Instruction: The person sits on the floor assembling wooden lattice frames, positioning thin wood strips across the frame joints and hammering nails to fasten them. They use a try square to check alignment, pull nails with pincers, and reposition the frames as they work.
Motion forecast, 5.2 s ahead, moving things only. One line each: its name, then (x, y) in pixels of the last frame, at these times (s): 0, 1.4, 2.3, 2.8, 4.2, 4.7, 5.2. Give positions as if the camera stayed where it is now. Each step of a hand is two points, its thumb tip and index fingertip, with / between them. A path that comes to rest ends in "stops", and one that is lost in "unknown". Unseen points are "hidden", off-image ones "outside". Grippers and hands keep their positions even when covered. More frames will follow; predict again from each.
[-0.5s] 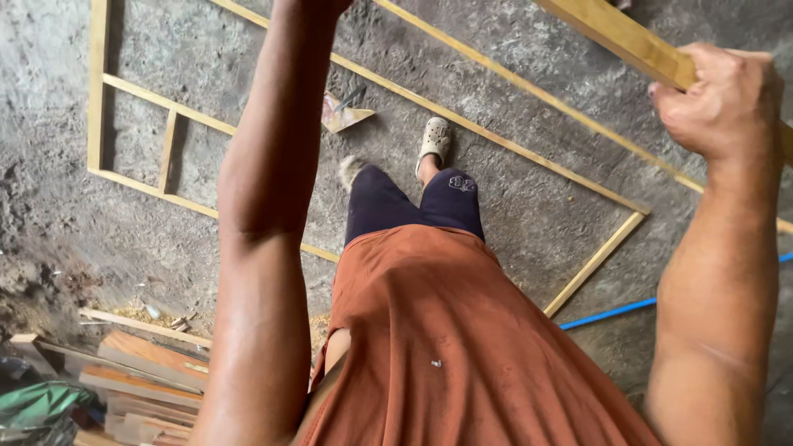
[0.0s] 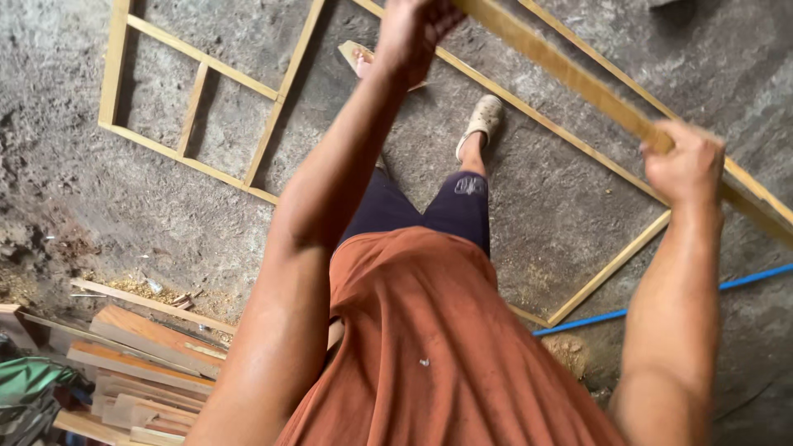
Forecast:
wooden lattice frame: (564, 68) (263, 172) (328, 163) (260, 143) stops
wooden board with pink putty: (369, 62) (369, 62) (369, 62) (378, 78) outside outside outside
metal putty knife: (402, 67) (402, 67) (413, 74) (483, 127) outside outside outside
right hand: (645, 144)/(653, 135) (447, 261)/(451, 245) (420, 73)/(418, 68) (495, 134)/(496, 134) outside outside outside

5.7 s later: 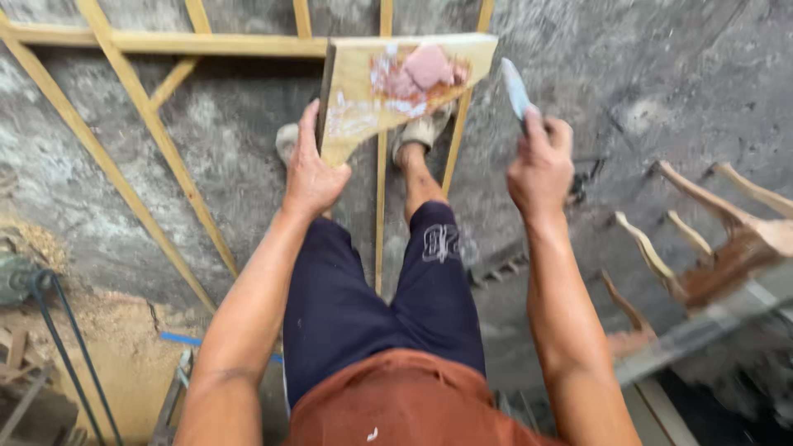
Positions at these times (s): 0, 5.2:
wooden board with pink putty: (396, 82) (523, 102)
metal putty knife: (518, 97) (526, 144)
left hand: (341, 160)/(313, 100) (513, 88)/(533, 76)
right hand: (526, 139)/(529, 110) (522, 148)/(531, 138)

